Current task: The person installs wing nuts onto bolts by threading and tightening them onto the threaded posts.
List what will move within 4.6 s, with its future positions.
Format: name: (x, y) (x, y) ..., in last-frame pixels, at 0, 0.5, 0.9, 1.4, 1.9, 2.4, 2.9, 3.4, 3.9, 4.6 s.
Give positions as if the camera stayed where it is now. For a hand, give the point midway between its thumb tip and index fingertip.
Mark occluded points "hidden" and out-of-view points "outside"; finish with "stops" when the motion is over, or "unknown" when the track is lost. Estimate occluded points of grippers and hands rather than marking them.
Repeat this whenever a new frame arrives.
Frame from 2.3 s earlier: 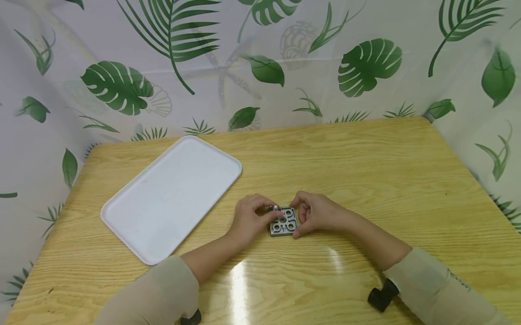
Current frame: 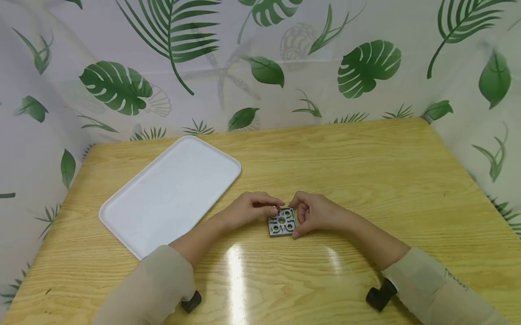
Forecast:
left hand: (288, 203) (287, 198) (277, 198) (286, 205) (286, 207) (287, 204) (285, 200) (286, 204) (286, 205) (285, 201)

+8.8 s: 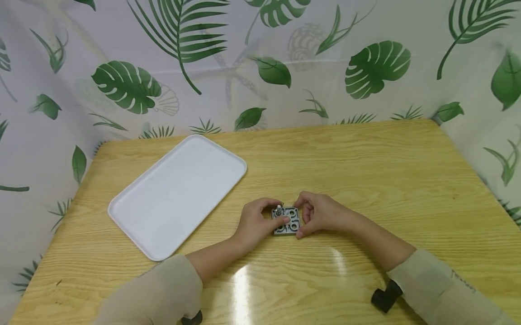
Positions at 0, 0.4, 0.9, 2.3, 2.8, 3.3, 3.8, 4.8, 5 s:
left hand: (292, 206) (291, 206) (291, 206) (285, 197) (289, 199) (290, 202) stops

